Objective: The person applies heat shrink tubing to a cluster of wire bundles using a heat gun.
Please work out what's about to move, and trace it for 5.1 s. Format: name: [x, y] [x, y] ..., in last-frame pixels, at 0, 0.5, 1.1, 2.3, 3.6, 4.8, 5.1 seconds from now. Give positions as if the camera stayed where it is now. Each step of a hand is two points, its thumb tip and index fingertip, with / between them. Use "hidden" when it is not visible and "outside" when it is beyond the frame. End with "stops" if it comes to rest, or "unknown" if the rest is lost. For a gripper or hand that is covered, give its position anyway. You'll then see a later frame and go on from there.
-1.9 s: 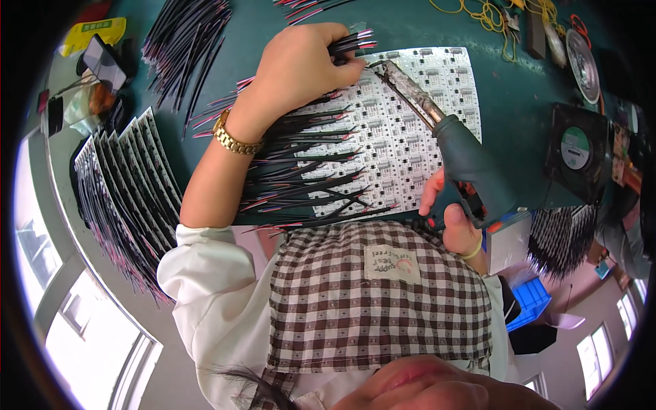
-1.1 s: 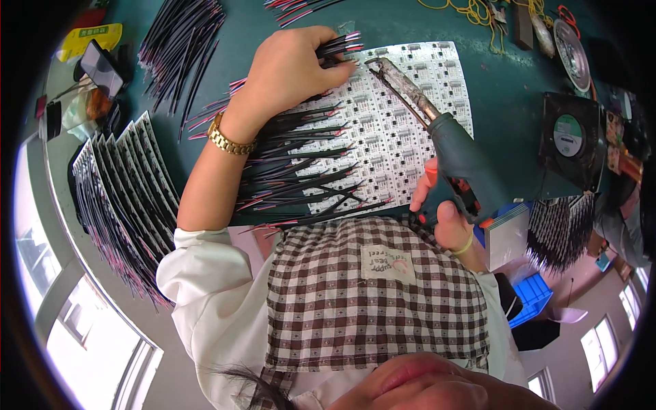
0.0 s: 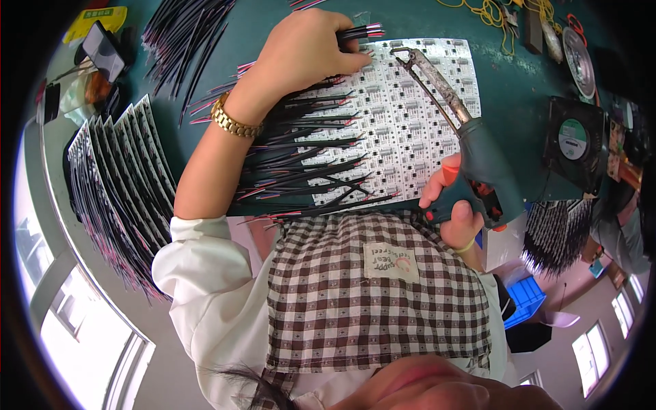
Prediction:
dark green soldering gun: [477, 149] [486, 143] [478, 135] [459, 139] [470, 145] [457, 149] [444, 140]
bunch of black wires with red and white tips: [351, 35] [342, 34] [332, 47] [349, 62] [351, 54] [339, 51] [340, 50]
left hand: [359, 61]/[339, 50] [348, 51]/[337, 43] [336, 60]/[335, 48] [360, 71]/[350, 55] [359, 66]/[346, 53] [355, 66]/[345, 54] [354, 69]/[342, 58]
right hand: [457, 207]/[442, 161] [467, 198]/[450, 147] [466, 190]/[444, 141] [446, 198]/[432, 160] [471, 216]/[434, 162] [448, 210]/[430, 160] [443, 199]/[423, 159]

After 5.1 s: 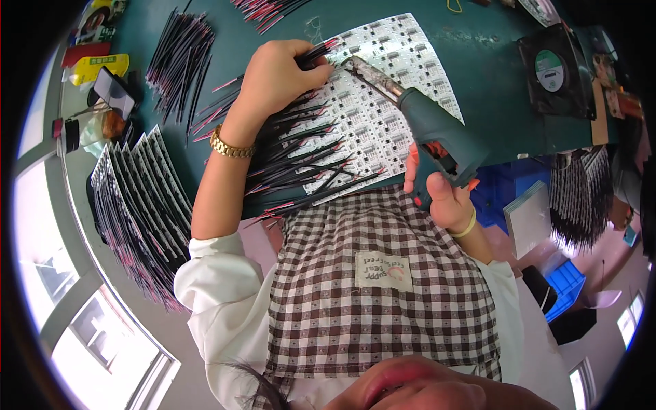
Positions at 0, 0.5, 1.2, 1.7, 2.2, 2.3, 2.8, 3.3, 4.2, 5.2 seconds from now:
dark green soldering gun: [426, 117] [428, 117] [451, 116] [447, 113] [446, 141] [444, 141] [435, 139] [454, 142] [450, 147] [461, 144]
bunch of black wires with red and white tips: [311, 56] [309, 58] [217, 29] [307, 75] [316, 83] [320, 84] [324, 84] stops
left hand: [327, 70]/[317, 63] [325, 70]/[315, 63] [239, 36]/[243, 26] [320, 81]/[308, 78] [329, 86]/[318, 75] [331, 90]/[322, 79] stops
right hand: [435, 179]/[412, 143] [430, 175]/[410, 162] [454, 174]/[423, 133] [450, 171]/[418, 131] [440, 203]/[418, 154] [437, 203]/[418, 159] [429, 200]/[419, 175] [447, 203]/[429, 154] [446, 207]/[421, 168] [461, 210]/[434, 151]

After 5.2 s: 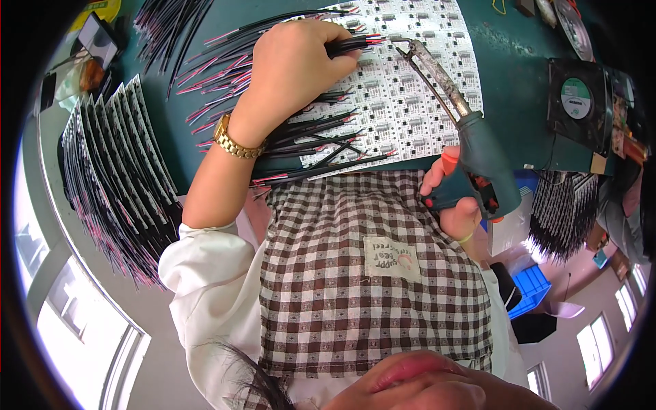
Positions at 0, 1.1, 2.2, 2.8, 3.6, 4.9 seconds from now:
dark green soldering gun: [479, 143] [472, 149] [468, 153] [451, 154] [464, 163] [459, 166]
bunch of black wires with red and white tips: [345, 46] [342, 45] [333, 53] [343, 64] [344, 58] [340, 52]
left hand: [355, 56]/[343, 41] [350, 56]/[343, 40] [349, 63]/[339, 53] [351, 72]/[343, 62] [355, 71]/[347, 61] [350, 76]/[339, 67]
right hand: [470, 211]/[445, 143] [464, 216]/[437, 158] [455, 212]/[436, 154] [436, 207]/[421, 186] [454, 228]/[435, 166] [446, 221]/[425, 191]

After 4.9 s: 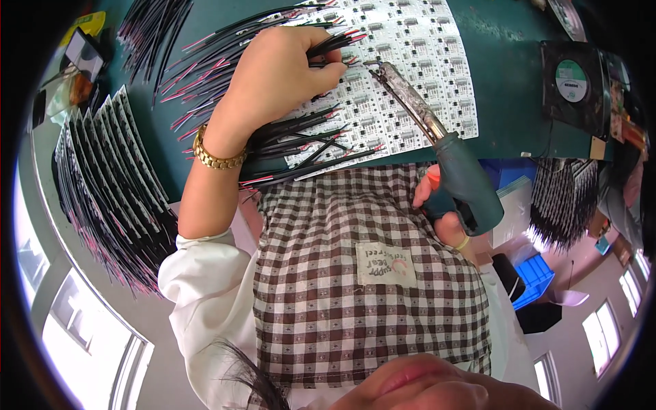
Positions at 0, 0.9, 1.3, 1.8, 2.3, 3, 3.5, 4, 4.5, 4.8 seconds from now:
dark green soldering gun: [456, 161] [465, 160] [464, 161] [466, 171] [467, 172] [453, 171] [459, 175] [458, 175] [454, 172] [468, 177]
bunch of black wires with red and white tips: [326, 47] [320, 55] [318, 85] [319, 77] [322, 86] [336, 86] [336, 86] [332, 76] [334, 79] [337, 79]
left hand: [337, 71]/[325, 63] [329, 61]/[323, 53] [314, 97]/[313, 78] [338, 80]/[329, 68] [335, 90]/[324, 86] [344, 94]/[332, 88] [344, 94]/[331, 87] [341, 93]/[334, 78] [340, 91]/[334, 72] [341, 90]/[335, 68]
right hand: [444, 219]/[422, 188] [452, 222]/[434, 161] [447, 219]/[436, 158] [447, 224]/[432, 185] [451, 229]/[433, 185] [435, 225]/[435, 185] [442, 241]/[433, 175] [446, 247]/[435, 181] [439, 231]/[430, 187] [445, 225]/[440, 182]

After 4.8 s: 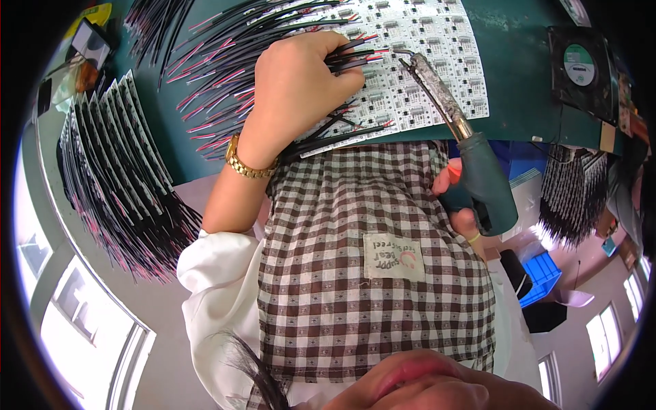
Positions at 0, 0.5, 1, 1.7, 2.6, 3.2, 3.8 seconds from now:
right hand: [455, 208]/[450, 164] [456, 219]/[440, 159] [449, 215]/[439, 182] [448, 218]/[442, 176] [445, 214]/[441, 184] [446, 220]/[444, 185] [459, 222]/[450, 161]

